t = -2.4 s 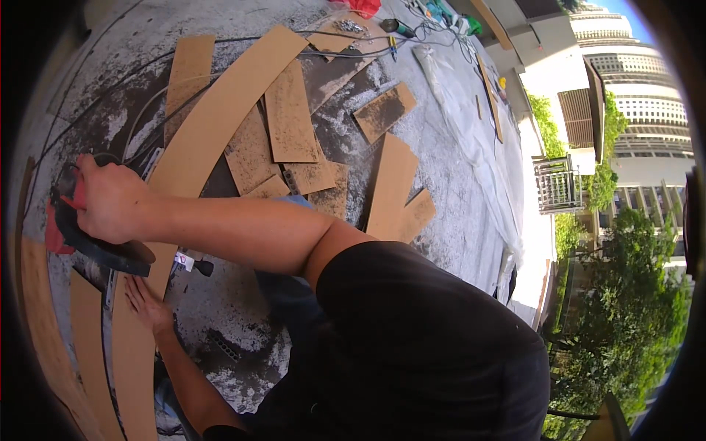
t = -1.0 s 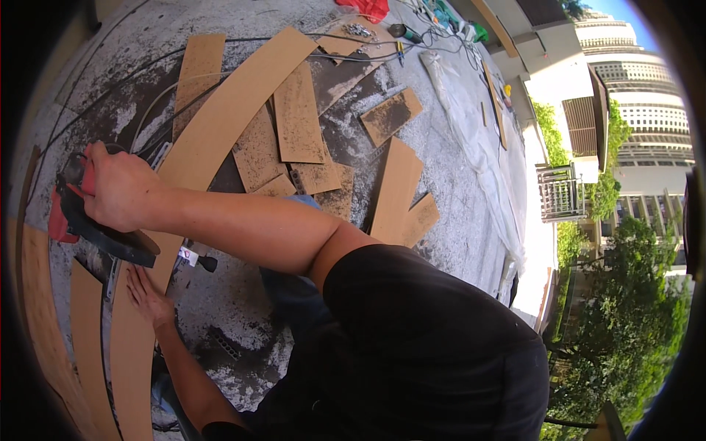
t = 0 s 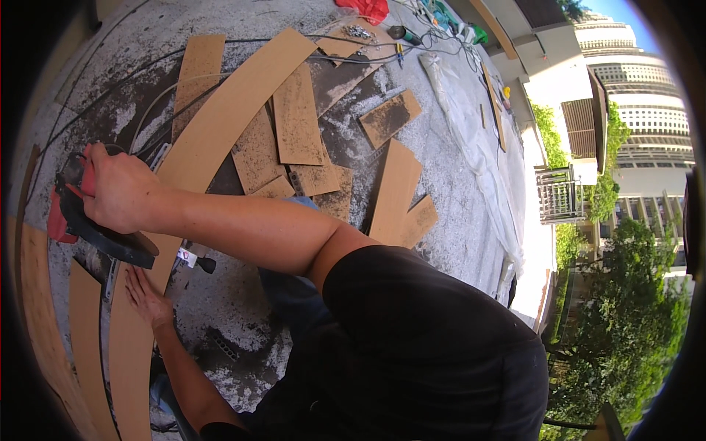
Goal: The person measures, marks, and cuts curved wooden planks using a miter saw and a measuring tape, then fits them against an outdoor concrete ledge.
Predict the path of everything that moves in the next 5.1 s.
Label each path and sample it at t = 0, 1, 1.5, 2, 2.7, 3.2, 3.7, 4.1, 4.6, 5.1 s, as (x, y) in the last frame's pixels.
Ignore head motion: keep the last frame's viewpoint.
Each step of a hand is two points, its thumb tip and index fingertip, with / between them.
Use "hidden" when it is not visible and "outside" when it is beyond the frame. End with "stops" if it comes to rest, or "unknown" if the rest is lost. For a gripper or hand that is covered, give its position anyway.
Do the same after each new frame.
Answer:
miter saw with red handle: (93, 217) (94, 218) (94, 216) (147, 175) (161, 168) (165, 175) (168, 188) stops
right hand: (98, 203)/(107, 157) (96, 202)/(105, 160) (97, 199)/(107, 156) (92, 190)/(100, 152) (114, 195)/(117, 169) (115, 198)/(117, 167) (124, 204)/(110, 176) (127, 204)/(117, 176) (126, 210)/(124, 177) (135, 214)/(134, 177)

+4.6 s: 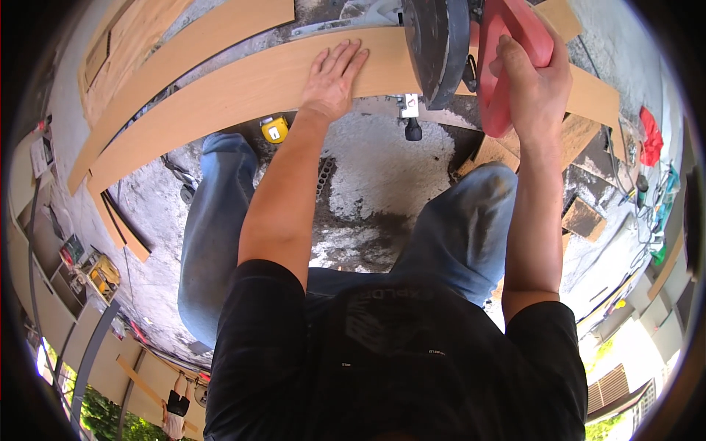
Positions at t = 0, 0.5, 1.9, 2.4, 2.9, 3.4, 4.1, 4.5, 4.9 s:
miter saw with red handle: (469, 53) (467, 53) (455, 64) (451, 68) outside outside outside stops
long tan plank section: (578, 93) (578, 93) (578, 93) (578, 93) (578, 93) (578, 93) (508, 66) (539, 151) (544, 351)
yellow tape measure: (275, 129) (275, 129) (275, 129) (275, 129) (275, 129) (275, 129) (275, 129) (270, 165) (176, 389)
right hand: (504, 39)/(519, 20) (500, 51)/(520, 32) (479, 90)/(514, 67) (468, 103)/(508, 86) unknown

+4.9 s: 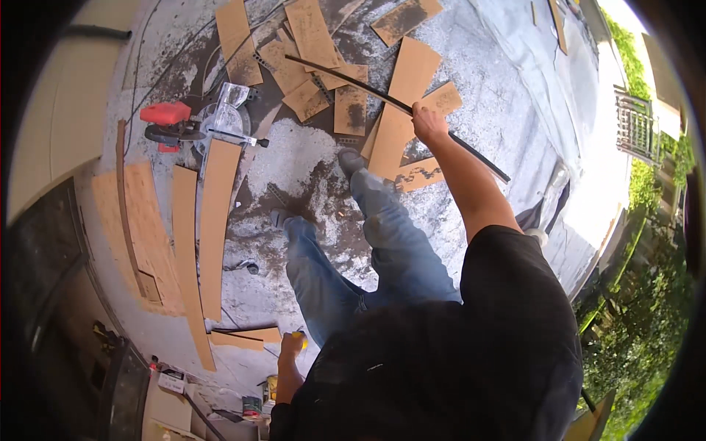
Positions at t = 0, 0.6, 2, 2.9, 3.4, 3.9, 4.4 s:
long tan plank section: (406, 108) (461, 309) (571, 213) (612, 140) (622, 107) (626, 94) (636, 71)
yellow tape measure: (301, 342) (273, 289) (582, 129) (609, 74) (629, 55) (633, 50) (636, 46)
left hand: (305, 330)/(297, 335) (283, 273)/(269, 268) (575, 133)/(566, 127) (601, 73)/(598, 72) (625, 54)/(624, 55) (617, 59)/(615, 59) (632, 44)/(631, 43)
right hand: (414, 115)/(415, 111) (463, 330)/(464, 327) (567, 235)/(564, 237) (615, 154)/(613, 159) (625, 123)/(623, 125) (633, 105)/(632, 110) (642, 83)/(641, 84)

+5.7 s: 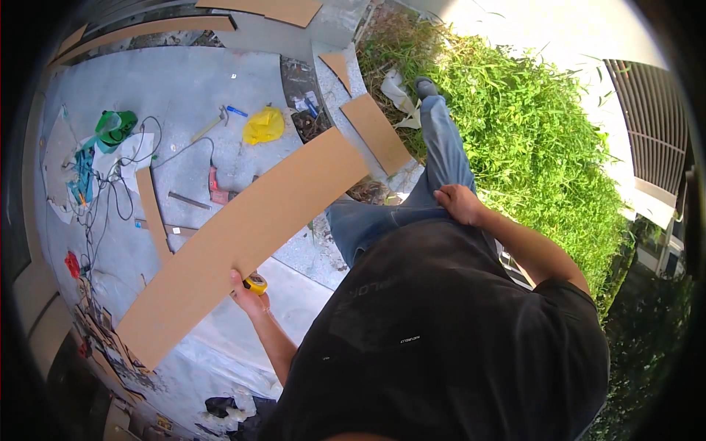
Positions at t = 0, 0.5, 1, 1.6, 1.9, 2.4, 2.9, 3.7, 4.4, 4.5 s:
long tan plank section: (237, 237) (286, 149) (346, 59) (341, 57) (325, 48) (346, 101) outside outside outside outside
yellow tape measure: (256, 283) (324, 181) (414, 82) (399, 62) (381, 47) (402, 95) (386, 107) (374, 118) stops
left hand: (231, 272)/(228, 263) (287, 189)/(276, 188) (385, 78)/(353, 93) (368, 66)/(347, 74) (350, 53)/(332, 60) (375, 102)/(356, 117) outside (367, 120)/(360, 124) (357, 52)/(352, 44) (357, 53)/(352, 45)
right hand: (438, 198)/(445, 204) (447, 118)/(453, 127) (485, 89)/(489, 99) (477, 47)/(482, 55) (485, 36)/(491, 44) (473, 28)/(478, 33) outside outside outside outside

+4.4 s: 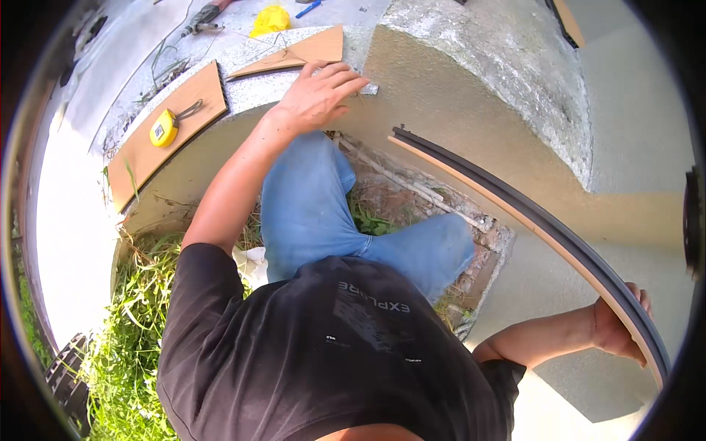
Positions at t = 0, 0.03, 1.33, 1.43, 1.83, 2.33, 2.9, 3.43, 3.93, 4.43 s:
long tan plank section: (563, 243) (564, 244) (520, 200) (519, 183) (502, 151) (506, 151) (482, 129) (488, 132) (496, 128) (485, 134)
small triangular plank offcut: (303, 52) (303, 52) (303, 52) (303, 52) (303, 52) (303, 52) (303, 52) (316, 50) (316, 37) (374, 4)
left hand: (344, 104)/(363, 82) (342, 104)/(361, 85) (269, 77)/(285, 62) (268, 60)/(287, 48) (298, 27)/(310, 18) (336, 31)/(336, 16) (370, 48)/(359, 25) (309, 57)/(291, 26) (294, 15)/(294, 18) outside
right hand: (642, 354)/(644, 329) (640, 355)/(643, 331) (569, 264)/(572, 224) (555, 242)/(555, 210) (534, 194)/(513, 175) (539, 192)/(512, 174) (548, 201)/(527, 180) (555, 201)/(531, 180) stops

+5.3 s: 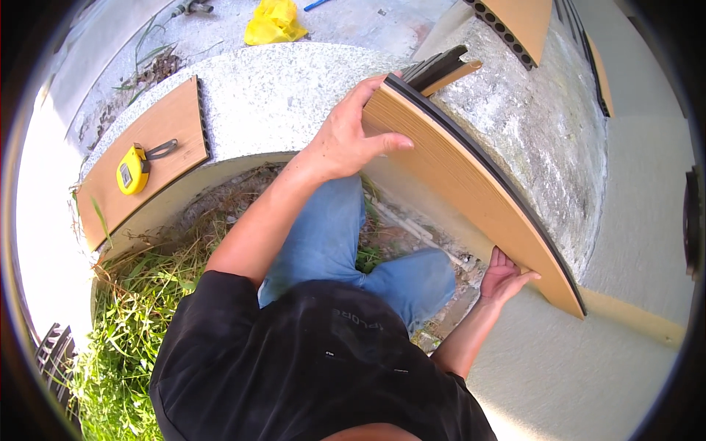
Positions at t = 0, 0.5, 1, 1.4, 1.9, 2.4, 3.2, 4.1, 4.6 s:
long tan plank section: (485, 187) (487, 183) (478, 191) (491, 216) (498, 228) (506, 229) (483, 193) (486, 213) (504, 230)
left hand: (408, 145)/(393, 84) (410, 146)/(397, 81) (403, 140)/(389, 90) (348, 108)/(340, 86) (336, 97)/(328, 73) (335, 95)/(332, 70) (402, 137)/(385, 91) (349, 117)/(343, 95) (330, 92)/(323, 73)
right hand: (540, 276)/(523, 244) (542, 276)/(526, 241) (540, 278)/(527, 243) (530, 266)/(513, 241) (544, 285)/(532, 266) (546, 285)/(533, 266) (553, 292)/(543, 268) (544, 285)/(539, 266) (539, 279)/(528, 266)

